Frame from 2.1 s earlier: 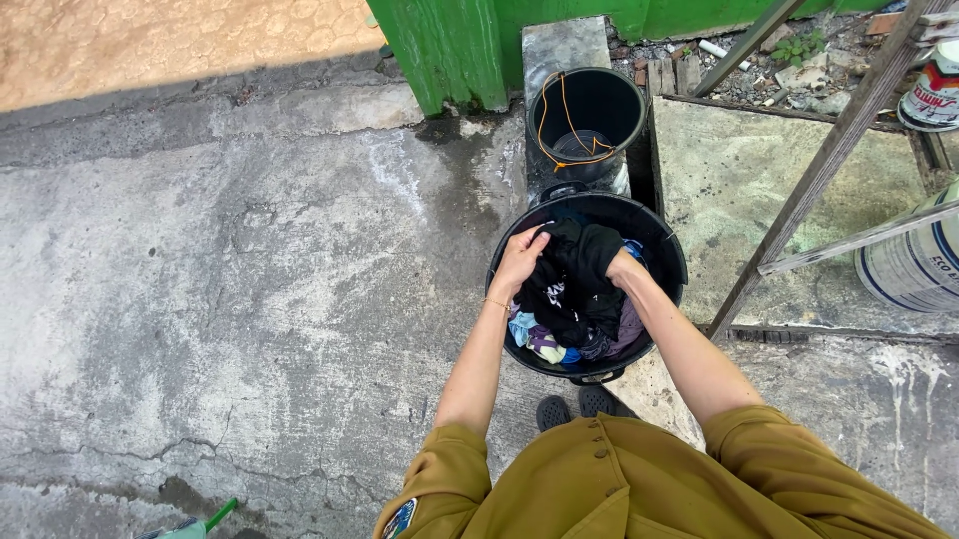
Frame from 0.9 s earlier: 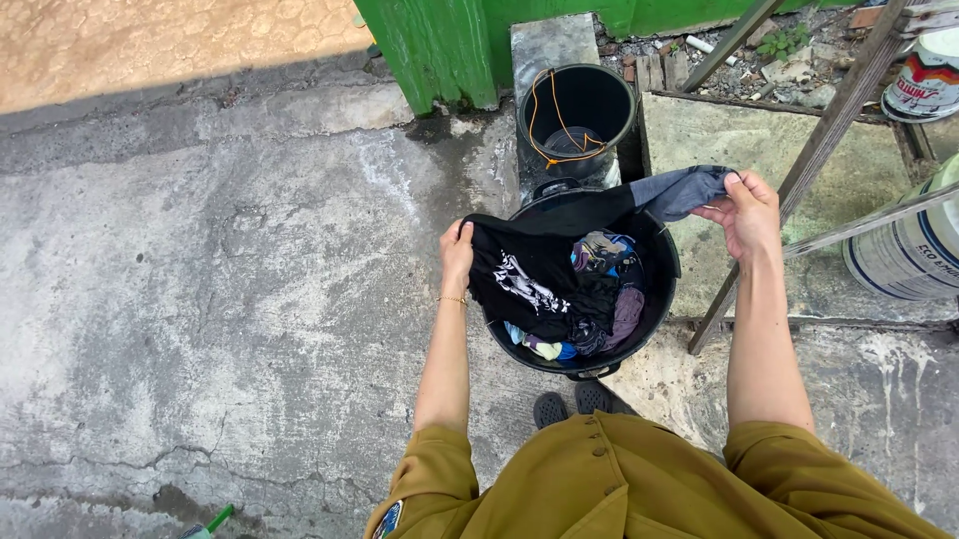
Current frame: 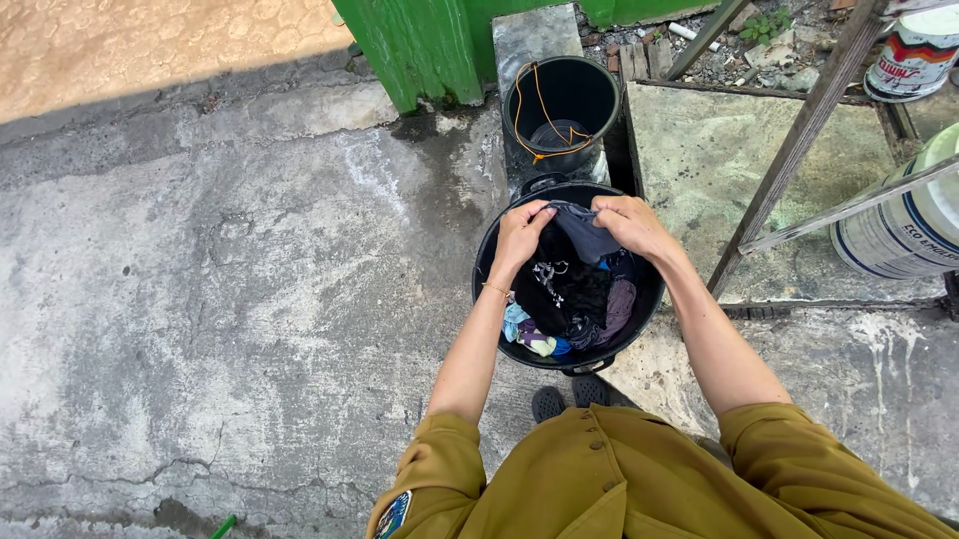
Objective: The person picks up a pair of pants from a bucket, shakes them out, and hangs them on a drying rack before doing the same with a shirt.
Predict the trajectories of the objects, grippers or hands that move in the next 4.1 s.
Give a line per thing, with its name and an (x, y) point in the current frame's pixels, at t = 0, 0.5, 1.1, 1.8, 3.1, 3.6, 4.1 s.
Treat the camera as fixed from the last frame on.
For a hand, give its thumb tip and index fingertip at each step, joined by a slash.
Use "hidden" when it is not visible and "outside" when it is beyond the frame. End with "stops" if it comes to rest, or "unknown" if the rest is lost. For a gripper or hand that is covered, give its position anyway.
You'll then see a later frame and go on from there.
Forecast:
black shirt with white print and grey sleeves: (566, 277) (566, 279) (558, 278) (545, 294) (558, 301) (559, 295) (552, 286)
left hand: (552, 210)/(552, 207) (549, 212)/(550, 207) (556, 218)/(540, 235) (521, 211)/(519, 233) (559, 240)/(545, 253) (560, 273)/(555, 257) (527, 257)/(518, 244)
right hand: (599, 220)/(602, 224) (578, 232)/(586, 238) (579, 212)/(587, 220) (533, 276)/(545, 271) (562, 270)/(576, 287) (563, 261)/(557, 247) (669, 181)/(696, 173)

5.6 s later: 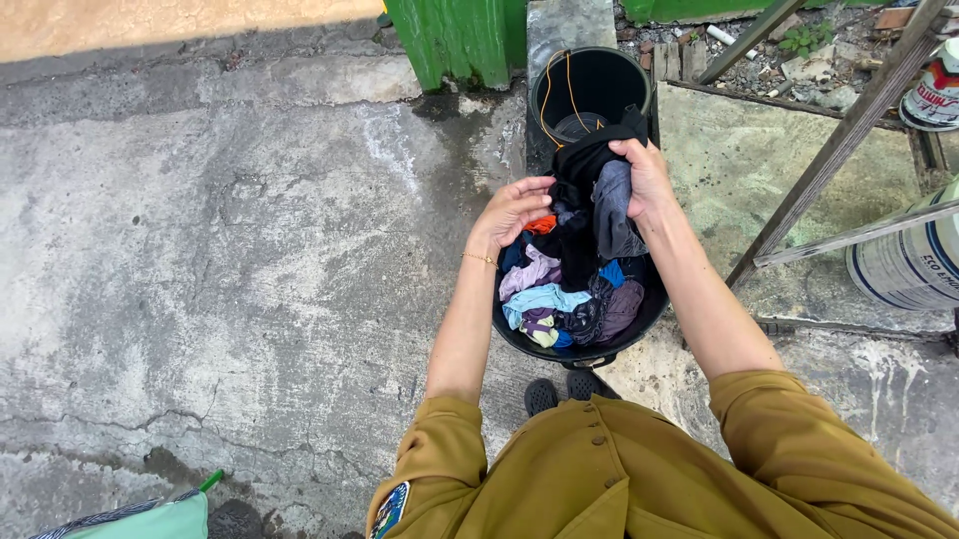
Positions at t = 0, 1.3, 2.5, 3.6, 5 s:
black shirt with white print and grey sleeves: (590, 202) (565, 232) (561, 264) (579, 255) (554, 243)
left hand: (546, 198)/(552, 180) (530, 202)/(519, 195) (536, 247)/(548, 245) (535, 264)/(536, 248) (526, 221)/(527, 206)
right hand: (617, 140)/(611, 130) (570, 182)/(569, 174) (547, 219)/(557, 211) (654, 181)/(655, 182) (594, 245)/(600, 219)

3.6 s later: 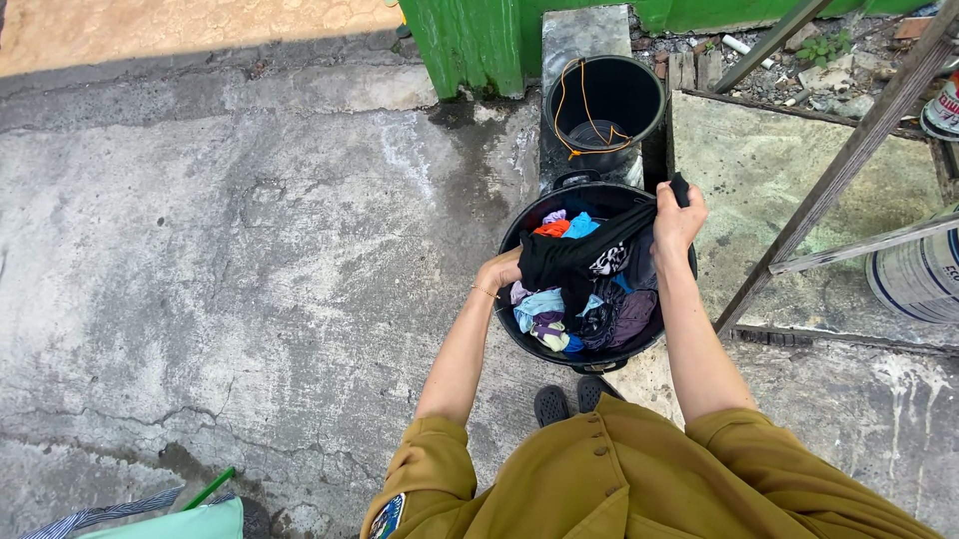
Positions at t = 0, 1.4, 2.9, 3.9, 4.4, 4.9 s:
black shirt with white print and grey sleeves: (587, 258) (563, 245) (585, 271) (587, 270) (588, 262) (593, 258)
left hand: (544, 266)/(545, 251) (535, 223)/(537, 209) (574, 242)/(568, 212) (554, 266)/(562, 250) (544, 259)/(544, 240) (565, 218)/(566, 199)
right hand: (662, 184)/(663, 186) (602, 247)/(608, 221) (599, 231)/(596, 232) (577, 231)/(582, 232) (599, 255)/(610, 224) (580, 247)/(594, 234)

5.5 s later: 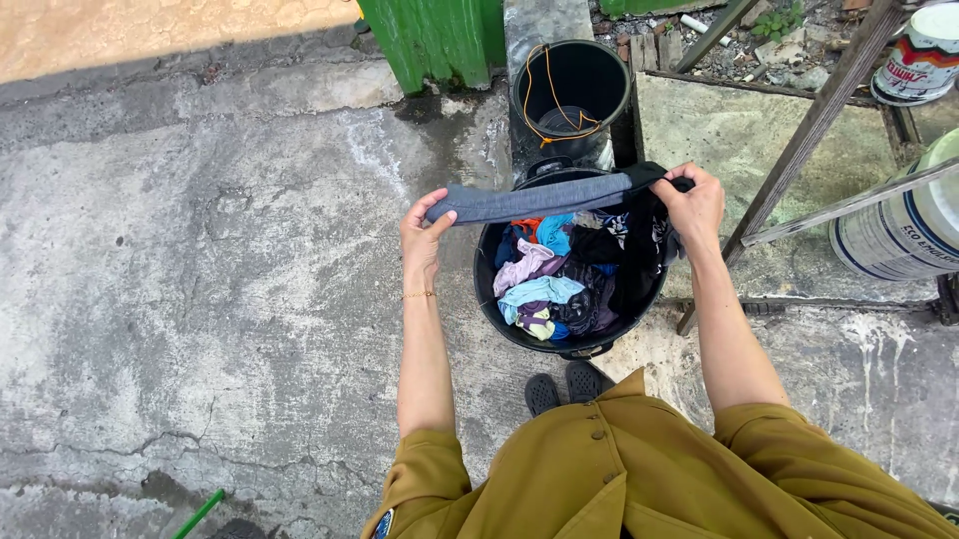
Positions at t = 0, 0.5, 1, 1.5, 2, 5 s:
black shirt with white print and grey sleeves: (617, 225) (607, 235) (596, 234) (599, 217) (631, 216) outside
left hand: (456, 214)/(440, 187) (517, 223)/(482, 179) (548, 164)/(551, 163) (487, 169)/(487, 163) (507, 205)/(510, 189) outside
right hand: (653, 182)/(664, 179) (608, 197)/(618, 190) (637, 190)/(649, 177) (691, 226)/(703, 191) (775, 178)/(807, 168) outside

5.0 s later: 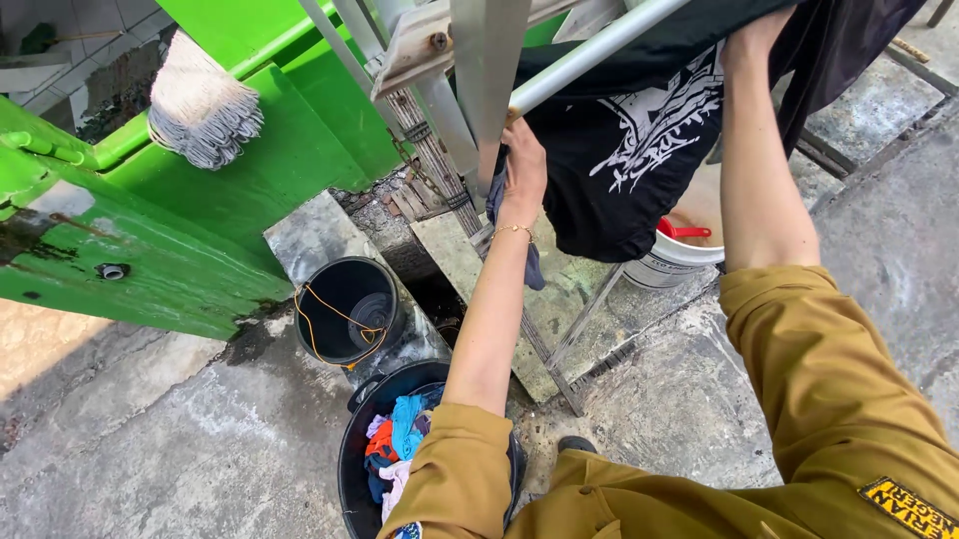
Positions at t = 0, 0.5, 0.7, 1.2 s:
black shirt with white print and grey sleeves: (637, 132) (634, 162) (644, 157) (652, 163)
left hand: (522, 140)/(518, 108) (556, 154)/(525, 125) (572, 199)/(567, 160) (561, 208)/(546, 207)
right hand: (689, 7)/outside (642, 50)/(651, 50) (709, 46)/(728, 9) (733, 21)/(734, 26)

